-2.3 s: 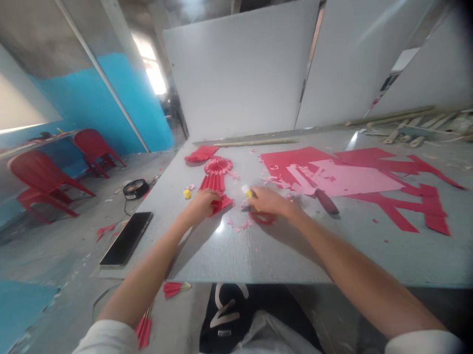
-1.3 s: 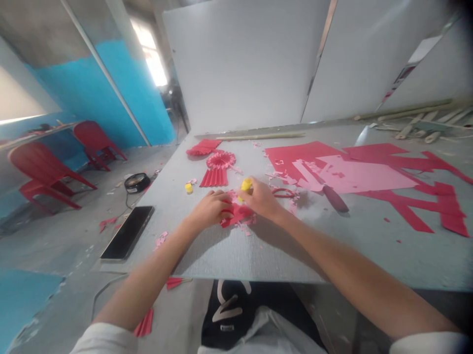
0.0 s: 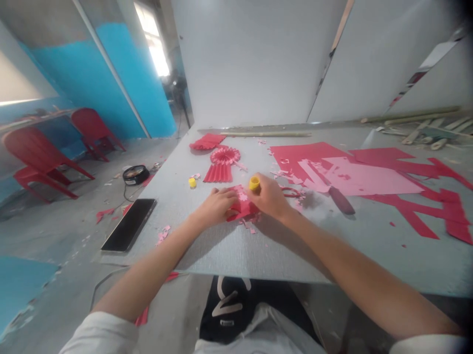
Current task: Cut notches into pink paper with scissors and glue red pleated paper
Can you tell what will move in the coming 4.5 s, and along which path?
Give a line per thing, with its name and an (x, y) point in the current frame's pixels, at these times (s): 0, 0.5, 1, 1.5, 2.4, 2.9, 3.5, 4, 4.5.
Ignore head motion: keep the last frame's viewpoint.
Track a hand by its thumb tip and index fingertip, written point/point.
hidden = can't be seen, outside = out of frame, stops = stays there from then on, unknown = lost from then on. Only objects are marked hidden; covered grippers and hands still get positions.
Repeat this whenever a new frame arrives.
yellow glue stick: (253, 186) (257, 186) (253, 188) (271, 171) (285, 169) stops
red pleated paper with pink trim: (242, 206) (242, 206) (241, 207) (241, 207) (241, 204) (239, 202) (233, 194) (222, 175) (223, 183)
left hand: (236, 212)/(236, 208) (236, 212)/(235, 208) (236, 212)/(236, 208) (237, 211)/(235, 208) (237, 209)/(237, 207) (233, 207)/(236, 208) (229, 204)/(227, 204) (211, 180)/(214, 176) (219, 192)/(223, 182)
right hand: (246, 189)/(250, 190) (249, 189)/(253, 190) (248, 190)/(252, 192) (263, 174)/(265, 175) (280, 174)/(287, 165) (284, 185)/(277, 186) (259, 194)/(254, 195) (275, 175)/(270, 177) (303, 179)/(297, 179)

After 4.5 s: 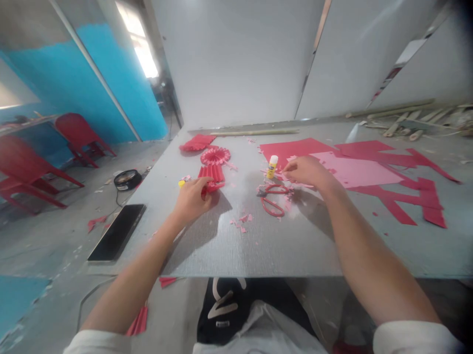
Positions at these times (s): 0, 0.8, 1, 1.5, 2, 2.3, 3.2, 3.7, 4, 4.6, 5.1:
red pleated paper with pink trim: (212, 185) (221, 198) (228, 208) (227, 207) (227, 207) (224, 202) (228, 205) (230, 203) (231, 203) (227, 203) (226, 203)
left hand: (208, 194)/(213, 183) (222, 202)/(215, 205) (228, 210)/(220, 213) (226, 214)/(221, 207) (220, 219)/(227, 203) (217, 212)/(222, 205) (220, 206)/(227, 211) unknown
right hand: (290, 176)/(285, 177) (304, 171)/(299, 174) (302, 170)/(297, 172) (279, 170)/(277, 173) (261, 185)/(259, 186) (248, 218)/(244, 211) (245, 200)/(244, 200) (245, 199)/(242, 200) (239, 198)/(239, 201) (235, 198)/(234, 200) (234, 199)/(235, 199)

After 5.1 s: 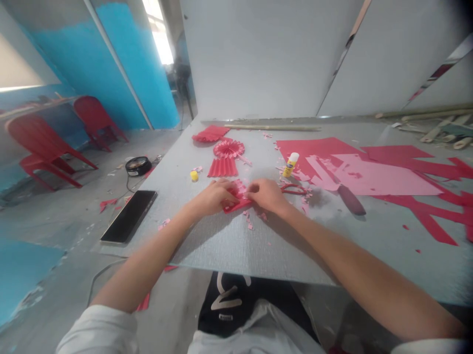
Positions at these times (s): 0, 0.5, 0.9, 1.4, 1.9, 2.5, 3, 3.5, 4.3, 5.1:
left hand: (230, 202)/(238, 207) (231, 202)/(238, 207) (230, 202)/(238, 207) (230, 202)/(237, 207) (233, 202)/(238, 207) (234, 200)/(234, 201) (237, 201)/(235, 205) (238, 202)/(237, 191) (146, 206)/(131, 197) (111, 225)/(106, 212)
right hand: (246, 194)/(247, 194) (246, 194)/(248, 194) (248, 195)/(250, 190) (246, 198)/(250, 188) (249, 196)/(251, 189) (253, 202)/(250, 189) (249, 198)/(245, 189) (247, 195)/(247, 196) (249, 196)/(245, 191) (252, 196)/(246, 193)

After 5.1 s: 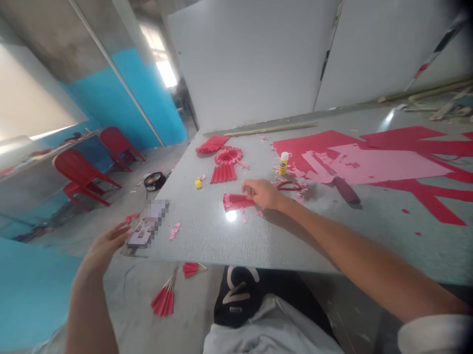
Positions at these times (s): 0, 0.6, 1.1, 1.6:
left hand: (136, 232)/(132, 223) (142, 240)/(141, 228) (143, 242)/(142, 227) (141, 233)/(142, 227)

